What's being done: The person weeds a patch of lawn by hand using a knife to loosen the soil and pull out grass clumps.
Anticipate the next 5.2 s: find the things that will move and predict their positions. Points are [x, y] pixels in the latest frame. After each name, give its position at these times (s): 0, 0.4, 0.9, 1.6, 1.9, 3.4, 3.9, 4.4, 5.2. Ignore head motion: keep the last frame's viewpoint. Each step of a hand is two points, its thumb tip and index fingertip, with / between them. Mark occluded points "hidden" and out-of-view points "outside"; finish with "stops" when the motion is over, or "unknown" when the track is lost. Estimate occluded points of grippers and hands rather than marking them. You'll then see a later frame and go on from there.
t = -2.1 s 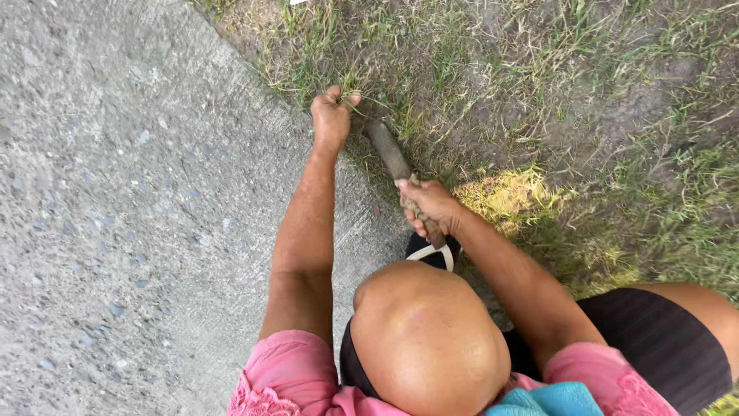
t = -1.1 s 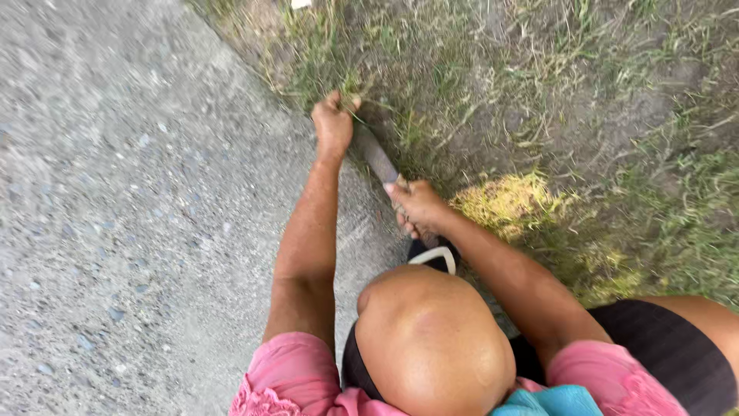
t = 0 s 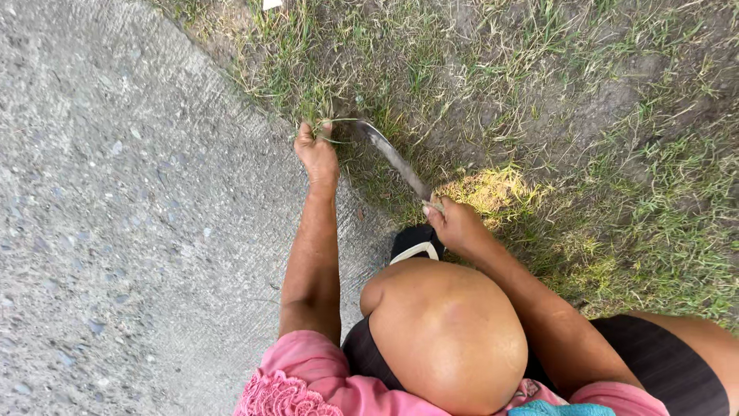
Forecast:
large knife with wooden handle: [411, 179] [395, 166] [395, 178] [384, 180] [372, 176] [431, 204] [422, 183] [453, 178] [448, 168]
bunch of grass and weeds: [320, 127] [287, 144] [325, 116] [322, 116] [282, 108] [391, 119] [374, 109] [377, 90] [398, 91]
left hand: [329, 125]/[325, 122] [299, 137]/[291, 131] [333, 110]/[321, 114] [331, 119]/[327, 127] [286, 111]/[284, 115] [372, 120]/[389, 106] [360, 113]/[367, 103] [372, 95]/[379, 82] [404, 94]/[400, 78]
right hand: [425, 211]/[437, 215] [407, 198]/[412, 195] [403, 191]/[413, 206] [389, 188]/[396, 209] [388, 197]/[395, 197] [438, 213]/[431, 228] [429, 199]/[434, 197] [457, 187]/[452, 211] [456, 192]/[457, 194]

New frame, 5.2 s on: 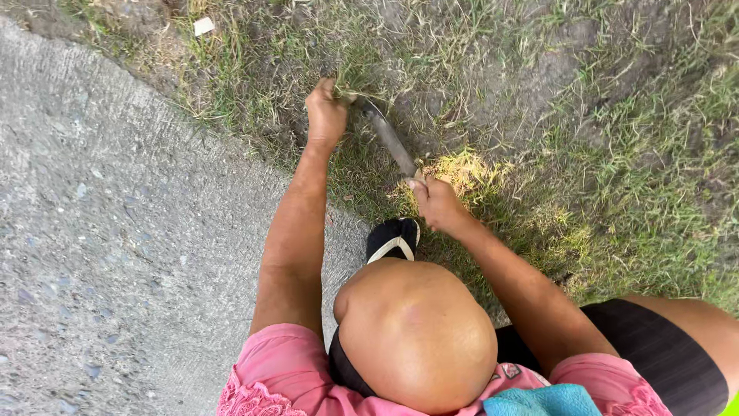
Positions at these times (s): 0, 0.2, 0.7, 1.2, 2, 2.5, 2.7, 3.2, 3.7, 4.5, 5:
large knife with wooden handle: [404, 162] [402, 165] [476, 225] [477, 199] [486, 226] [478, 213] [470, 201] [470, 199] [480, 156] [492, 163] [492, 163]
bunch of grass and weeds: [344, 94] [342, 87] [374, 95] [444, 125] [436, 124] [431, 120] [436, 120] [360, 103] [343, 65] hidden hidden
left hand: [351, 96]/[344, 81] [344, 91]/[341, 84] [381, 109]/[382, 99] [436, 134]/[445, 111] [426, 131]/[431, 112] [426, 123]/[424, 106] [431, 123]/[433, 115] [363, 107]/[363, 99] [346, 62]/[349, 55] [431, 125]/[436, 110] [432, 102]/[436, 88]
right hand: [415, 183]/[417, 186] [408, 178]/[407, 196] [487, 239]/[475, 250] [481, 216]/[475, 229] [484, 230]/[476, 246] [481, 227]/[477, 239] [471, 206]/[467, 224] [472, 216]/[476, 220] [478, 175]/[469, 191] [494, 179]/[484, 196] [494, 176]/[483, 189]

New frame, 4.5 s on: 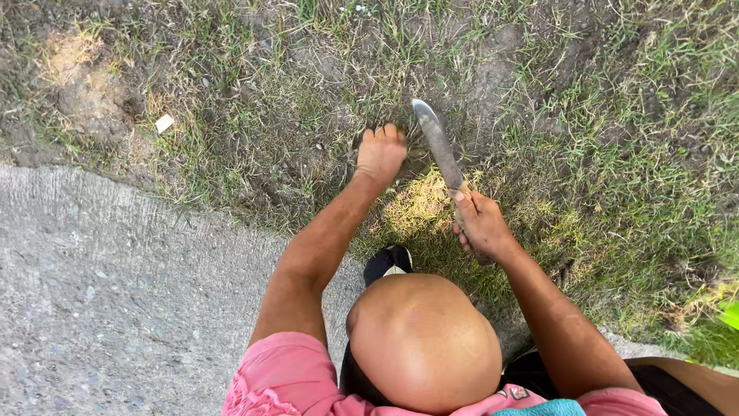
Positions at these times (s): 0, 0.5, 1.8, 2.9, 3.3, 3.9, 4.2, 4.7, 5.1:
large knife with wooden handle: [453, 177] [452, 177] [440, 174] [420, 174] [418, 170] [433, 152] [430, 162] stops
bunch of grass and weeds: hidden hidden hidden hidden hidden [333, 86] [415, 118] [399, 105] [386, 95]
left hand: [390, 151]/[392, 136] [386, 130]/[386, 117] [387, 87]/[380, 73] [378, 100]/[379, 86] [385, 103]/[381, 98] [327, 101]/[337, 79] [396, 113]/[409, 104] [403, 86]/[397, 65] [396, 86]/[397, 81]
right hand: [458, 192]/[455, 208] [457, 190]/[452, 202] [444, 185]/[445, 203] [425, 182]/[420, 201] [426, 183]/[426, 197] [437, 161]/[433, 182] [433, 167]/[429, 188] [427, 163]/[427, 184] [432, 162]/[430, 182]

